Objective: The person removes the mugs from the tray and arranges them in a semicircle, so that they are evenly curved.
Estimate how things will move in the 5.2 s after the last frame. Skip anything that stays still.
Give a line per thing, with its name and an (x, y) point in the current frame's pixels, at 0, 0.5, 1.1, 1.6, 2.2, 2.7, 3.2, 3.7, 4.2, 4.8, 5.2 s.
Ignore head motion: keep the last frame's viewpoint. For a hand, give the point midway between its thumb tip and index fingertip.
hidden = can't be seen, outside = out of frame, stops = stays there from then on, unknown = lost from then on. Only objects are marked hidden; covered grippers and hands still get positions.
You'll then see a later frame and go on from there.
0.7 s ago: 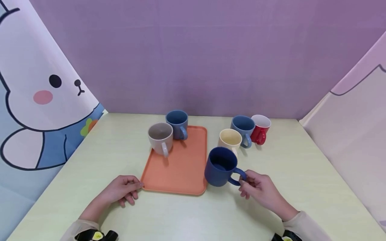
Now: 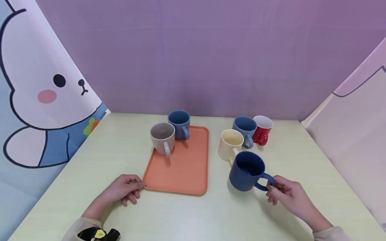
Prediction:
navy blue mug: (247, 171) (263, 165) (280, 154) (284, 146) (284, 141) (281, 138) stops
right hand: (267, 189) (281, 185) (295, 174) (295, 164) (292, 157) (287, 152) (285, 150) (287, 149) (283, 147) (262, 143) (243, 148)

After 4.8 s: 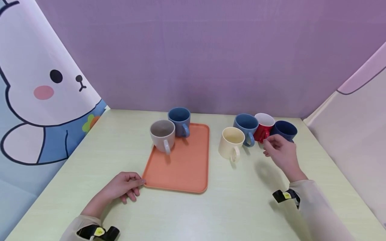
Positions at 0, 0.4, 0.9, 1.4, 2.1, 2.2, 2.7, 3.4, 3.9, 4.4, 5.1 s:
gray mug: (163, 135) (163, 135) (163, 135) (163, 135) (163, 135) (163, 135) (163, 135) (162, 137) (167, 145) (174, 150) (192, 159)
right hand: (264, 142) (244, 147) (216, 156) (195, 159) (174, 155) (172, 155) (163, 155) (171, 154) (183, 153) (190, 160) (210, 172)

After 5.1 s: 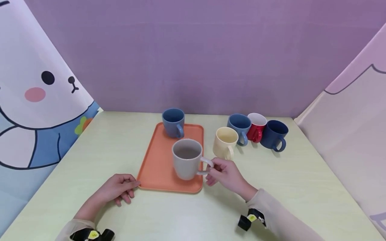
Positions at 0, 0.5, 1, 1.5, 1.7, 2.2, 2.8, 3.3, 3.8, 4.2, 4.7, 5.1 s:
gray mug: (187, 159) (203, 169) (233, 171) (259, 167) (267, 165) (281, 164) (297, 160) (301, 155) (298, 149) stops
right hand: (205, 171) (225, 182) (256, 186) (279, 185) (285, 183) (297, 183) (309, 178) (310, 172) (303, 165) (298, 164) (293, 162) (292, 163)

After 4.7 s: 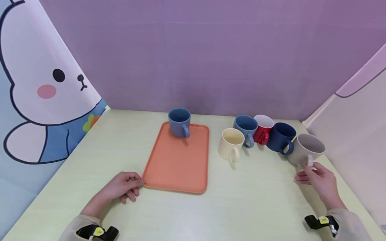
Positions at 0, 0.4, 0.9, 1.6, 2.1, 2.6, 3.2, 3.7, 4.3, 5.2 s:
right hand: (301, 165) (299, 167) (311, 165) (277, 156) (253, 160) (227, 166) (205, 160) (195, 148) (186, 136) (184, 137)

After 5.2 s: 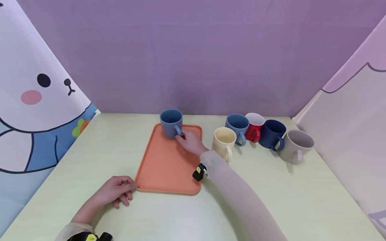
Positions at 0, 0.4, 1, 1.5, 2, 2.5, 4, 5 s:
large steel-blue mug: (171, 123) (172, 124) (173, 132) (174, 135) (181, 143) (191, 149) (243, 172) (292, 168)
right hand: (176, 138) (178, 137) (179, 144) (182, 150) (191, 158) (203, 168) (261, 193) (298, 190)

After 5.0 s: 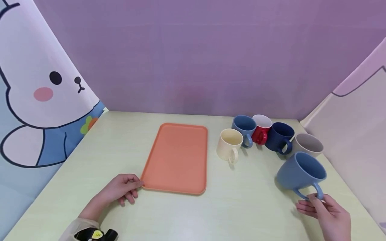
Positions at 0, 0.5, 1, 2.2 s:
large steel-blue mug: (300, 172) (314, 178) (325, 178) (318, 171)
right hand: (306, 195) (322, 202) (332, 203) (299, 186)

